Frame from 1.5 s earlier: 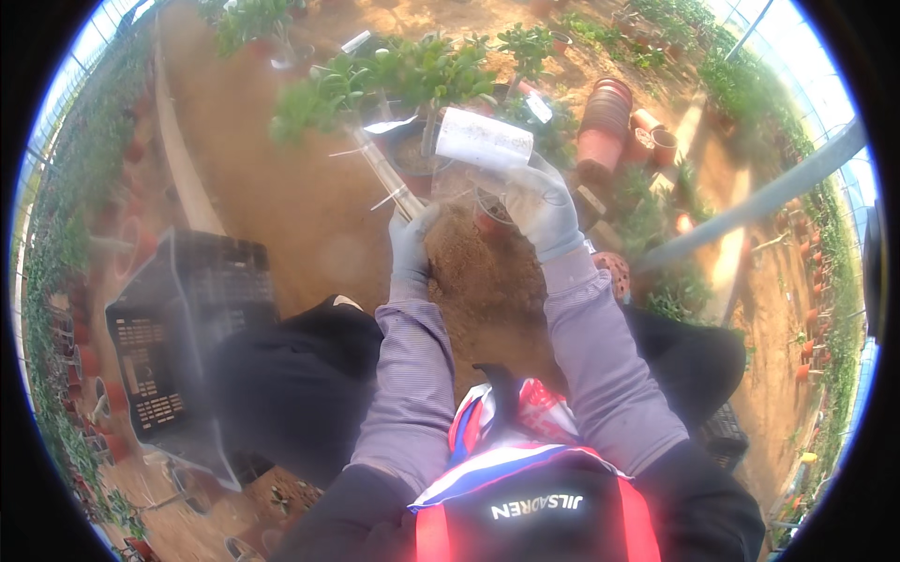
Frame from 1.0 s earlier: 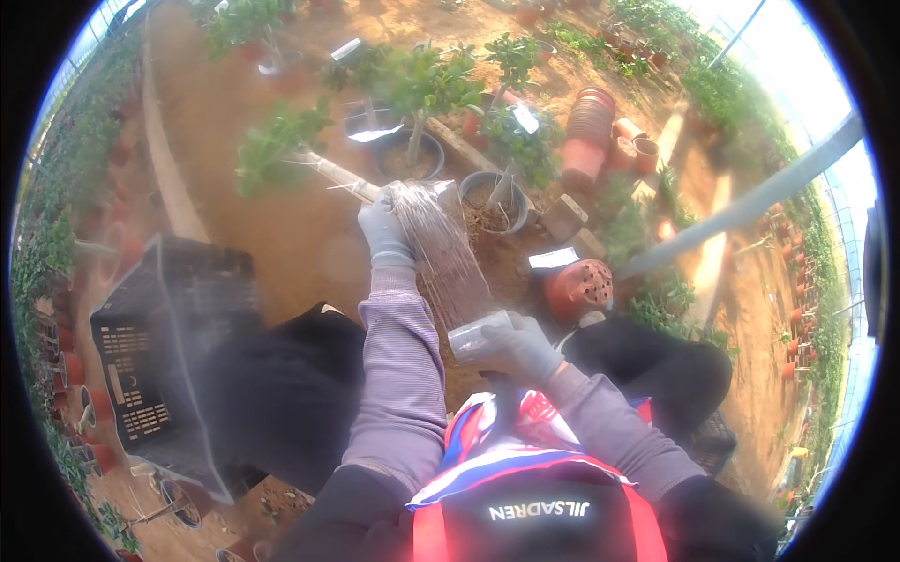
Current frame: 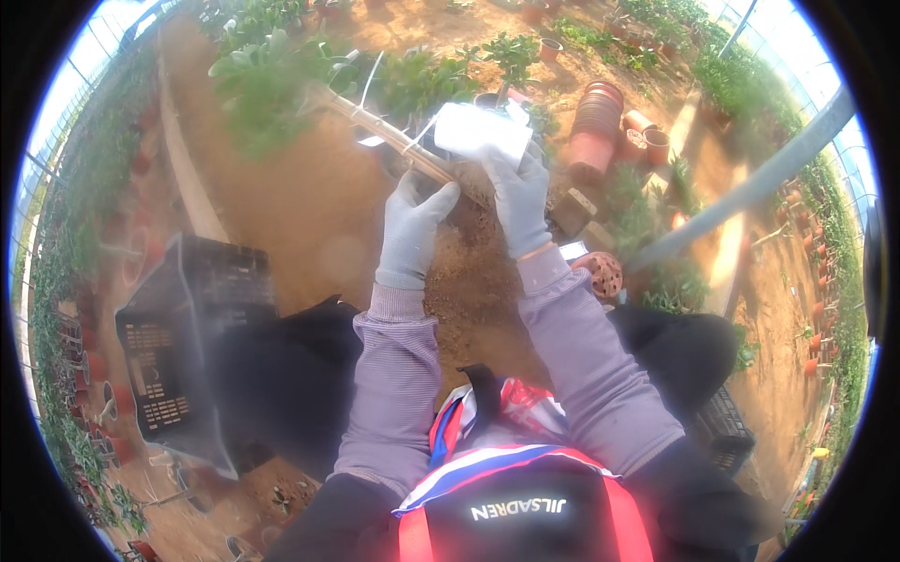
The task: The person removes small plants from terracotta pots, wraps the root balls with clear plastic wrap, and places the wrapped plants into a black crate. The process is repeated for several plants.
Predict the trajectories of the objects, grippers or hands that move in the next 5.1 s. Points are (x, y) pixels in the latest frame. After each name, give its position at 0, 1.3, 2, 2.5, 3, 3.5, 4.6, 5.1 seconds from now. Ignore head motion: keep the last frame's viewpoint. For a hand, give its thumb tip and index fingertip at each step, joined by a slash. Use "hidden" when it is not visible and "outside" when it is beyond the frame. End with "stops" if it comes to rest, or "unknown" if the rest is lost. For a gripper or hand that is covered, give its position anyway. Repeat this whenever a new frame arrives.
staked jade plant with wrapped root ball: (387, 138) (369, 135) (380, 86) (358, 57) (384, 69) (386, 96) (367, 81) (391, 86)
roll of clear plastic wrap: (482, 135) (482, 179) (512, 136) (459, 266) (512, 113) (510, 123) (474, 219) (487, 101)
left hand: (451, 185)/(443, 166) (435, 153)/(413, 142) (491, 156)/(478, 104) (433, 106)/(430, 88) (464, 132)/(452, 108) (451, 146)/(459, 116) (394, 98)/(430, 111) (421, 114)/(428, 116)
right hand: (482, 154)/(488, 141) (492, 192)/(483, 189) (536, 162)/(510, 142) (460, 272)/(459, 249) (515, 133)/(509, 113) (521, 135)/(513, 122) (498, 237)/(487, 203) (514, 142)/(500, 128)

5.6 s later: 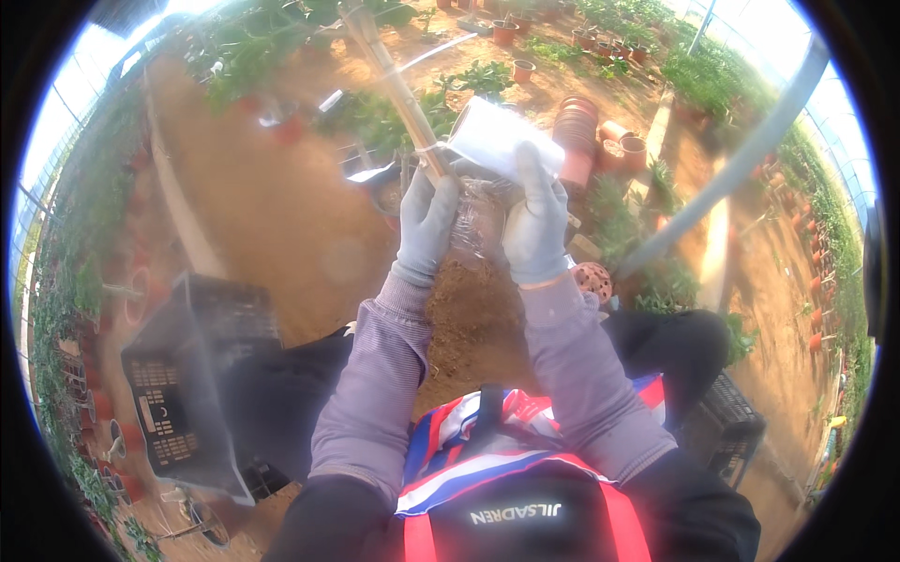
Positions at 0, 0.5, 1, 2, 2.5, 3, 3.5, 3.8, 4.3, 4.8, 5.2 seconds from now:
staked jade plant with wrapped root ball: (411, 119) (369, 134) (353, 106) (370, 115) (350, 136) (342, 141) (358, 167) (373, 168) (529, 156) (800, 299) (803, 439)
roll of clear plastic wrap: (506, 143) (484, 213) (451, 169) (507, 130) (512, 166) (484, 318) (511, 367) (518, 380) stops
left hand: (451, 177)/(458, 170) (393, 162)/(405, 163) (422, 168)/(428, 132) (438, 166)/(446, 165) (414, 167)/(445, 166) (388, 158)/(417, 181) (378, 184)/(418, 198) (415, 189)/(435, 199) (538, 235)/(524, 227) (584, 150)/(584, 124) (556, 163)/(554, 162)
right hand: (523, 160)/(507, 149) (469, 217)/(467, 209) (500, 167)/(478, 172) (518, 153)/(516, 133) (528, 189)/(515, 170) (491, 305)/(492, 300) (474, 297)/(479, 301) (490, 303)/(490, 304) (520, 188)/(533, 166) (835, 295)/(822, 289) (770, 444)/(769, 440)

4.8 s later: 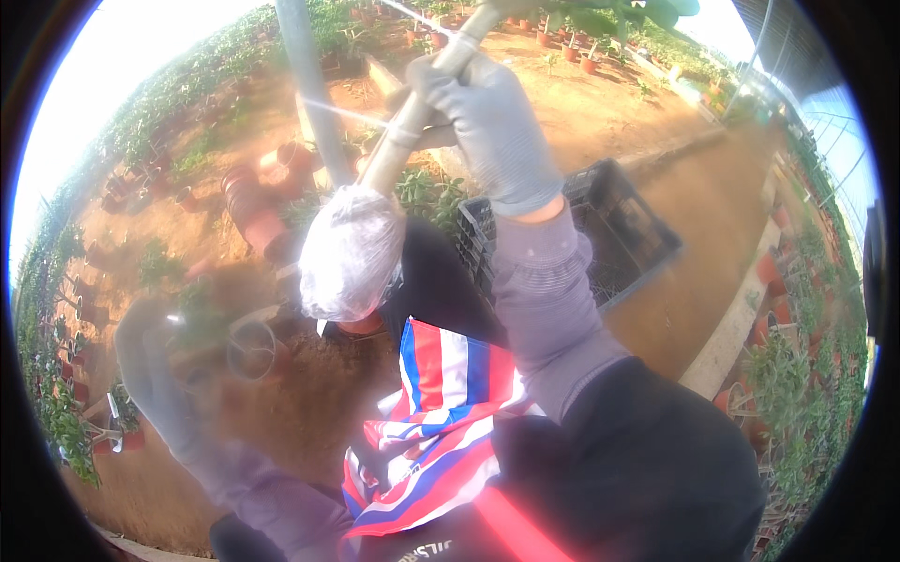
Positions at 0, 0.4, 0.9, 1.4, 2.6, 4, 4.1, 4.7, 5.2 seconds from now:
staked jade plant with wrapped root ball: (415, 115) (608, 172) (566, 223) (554, 237) (521, 206) stops
white paper label: (324, 308) (324, 308) (324, 308) (324, 308) (324, 308) (565, 266) (562, 265) (535, 258) (538, 262)
left hand: (152, 329)/(148, 301) (190, 308)/(194, 302) (223, 319)/(221, 314) (238, 333)/(234, 321) (303, 358)/(297, 353) (324, 334)/(314, 308) (324, 335)/(313, 310) (327, 347)/(316, 327) (326, 368)/(313, 352)
right hand: (421, 66)/(413, 81) (618, 174)/(615, 172) (567, 236)/(566, 234) (550, 253)/(551, 246) (547, 219)/(553, 213) (557, 277)/(559, 272) (555, 276)/(557, 272) (542, 256)/(540, 263) (547, 269)/(548, 264)

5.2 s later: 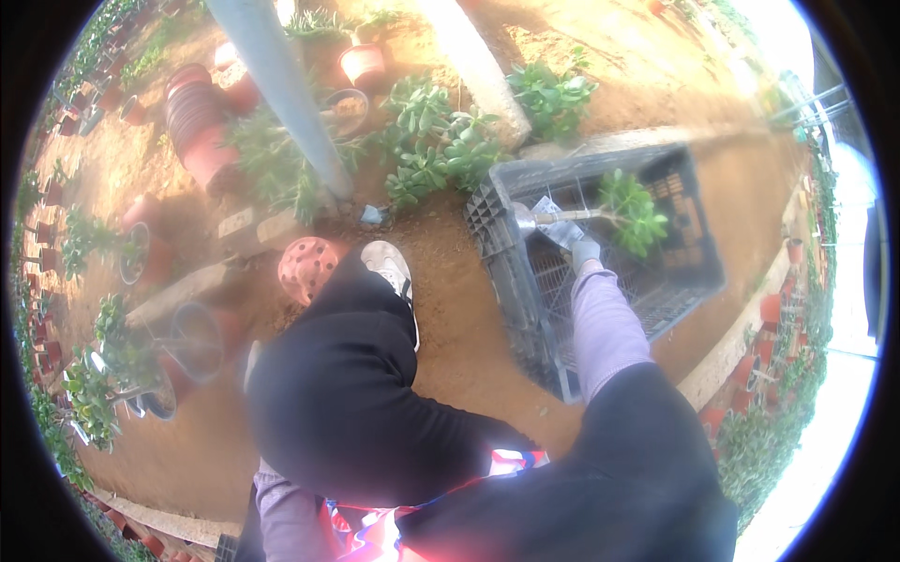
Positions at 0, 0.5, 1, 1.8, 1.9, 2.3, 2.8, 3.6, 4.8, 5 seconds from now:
empty terracotta pot with drainage holes: (309, 268) (309, 268) (309, 268) (309, 268) (309, 268) (309, 268) (309, 268) (309, 268) (309, 268) (305, 298)
small jade plant with white tag and ties: (127, 340) (127, 340) (127, 340) (157, 342) (152, 377) (201, 430) (204, 443) (195, 471) (191, 468) (189, 461)
terracotta pot with dark inner rim: (204, 341) (204, 341) (204, 341) (205, 352) (202, 355) (255, 365) (293, 369) (211, 405) (322, 278) (306, 284)
left hand: (282, 364)/(266, 345) (286, 374)/(270, 352) (275, 373)/(265, 364) (221, 317)/(214, 319) (220, 332)/(215, 333) (254, 358)/(250, 355) (259, 373)/(266, 372) (219, 383)/(225, 365) (210, 395)/(210, 372) (215, 391)/(216, 370)
right hand: (564, 238)/(566, 231) (565, 228)/(568, 222) (539, 163)/(551, 174) (226, 327)/(229, 316) (221, 334)/(217, 319) (250, 350)/(261, 341) (309, 311)/(321, 316) (205, 414)/(174, 367) (313, 276)/(304, 210) (297, 278)/(281, 221)

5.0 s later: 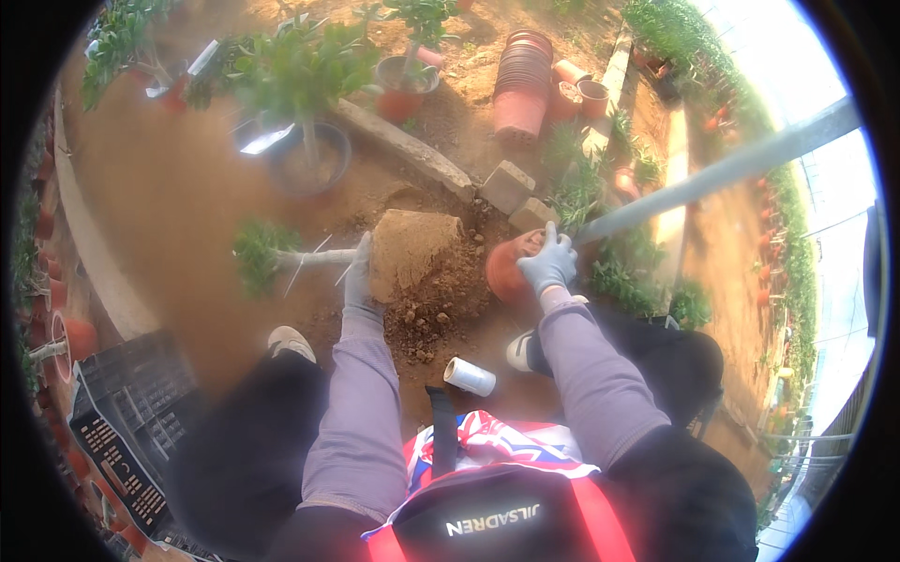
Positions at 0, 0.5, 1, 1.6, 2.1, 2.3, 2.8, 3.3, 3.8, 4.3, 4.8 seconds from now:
empty terracotta pot with drainage holes: (515, 271) (466, 117) hidden hidden hidden hidden hidden hidden hidden hidden hidden
small jade plant with white tag and ties: (337, 257) (343, 260) (333, 254) (330, 251) (349, 245) (346, 250) (331, 245) (329, 245) (330, 243) (325, 234) (332, 238)
terracotta pot with dark inner rim: (525, 264) (474, 114) (462, 125) stops
left hand: (365, 237)/(388, 227) (381, 242)/(391, 237) (375, 240)/(387, 241) (370, 249)/(386, 251) (380, 246)/(395, 251) (380, 250)/(389, 259) (369, 255)/(382, 257) (371, 250)/(378, 251) (360, 257)/(373, 261) (362, 249)/(370, 249) (365, 260)/(373, 253)
right hand: (521, 254)/(551, 217) (478, 116)/(485, 73) (421, 236)/(412, 213) (422, 259)/(415, 253) (432, 248)/(430, 247) (431, 245)/(424, 240) (398, 257)/(401, 248) (406, 250)/(402, 234) (386, 263)/(396, 256) (394, 260)/(395, 237) (392, 250)/(391, 253)

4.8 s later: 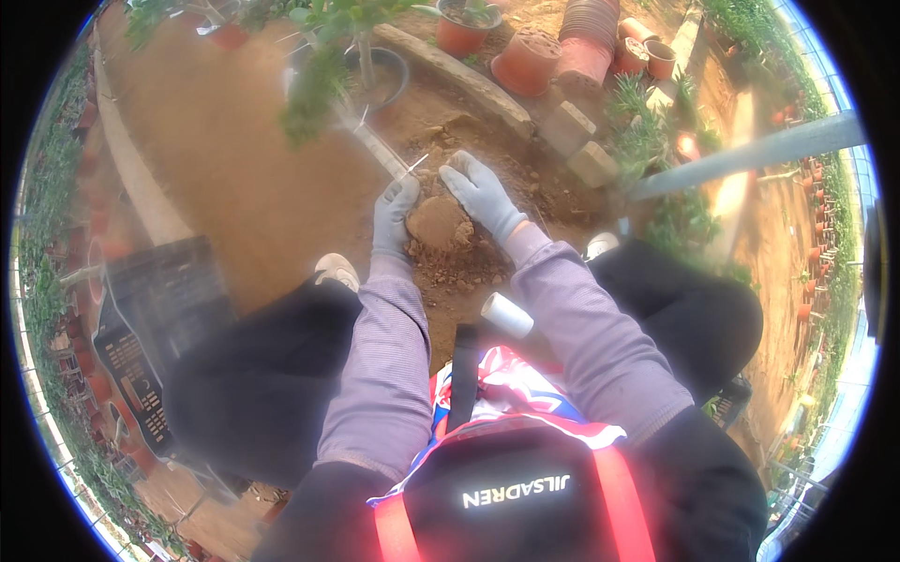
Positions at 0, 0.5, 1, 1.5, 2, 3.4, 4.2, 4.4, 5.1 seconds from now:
roll of clear plastic wrap: (508, 315) (508, 315) (508, 315) (508, 315) (508, 315) (508, 315) (508, 315) (508, 315) (484, 154)
small jade plant with white tag and ties: (380, 152) (348, 152) (336, 161) (344, 170) (336, 167) (333, 164) (329, 170) (332, 166) (396, 148)
left hand: (411, 175)/(421, 171) (397, 161)/(395, 157) (384, 157)/(392, 153) (388, 164)/(394, 164) (368, 164)/(382, 163) (378, 172)/(392, 170) (362, 180)/(376, 178) (373, 173)/(385, 173) (437, 175)/(449, 174)
right hand: (440, 170)/(439, 174) (432, 203)/(440, 160) (428, 209)/(428, 193) (486, 229)/(478, 217) (477, 202)/(475, 195) (456, 215)/(460, 210) (488, 194)/(490, 180) (504, 295)/(488, 276) (507, 169)/(520, 133)

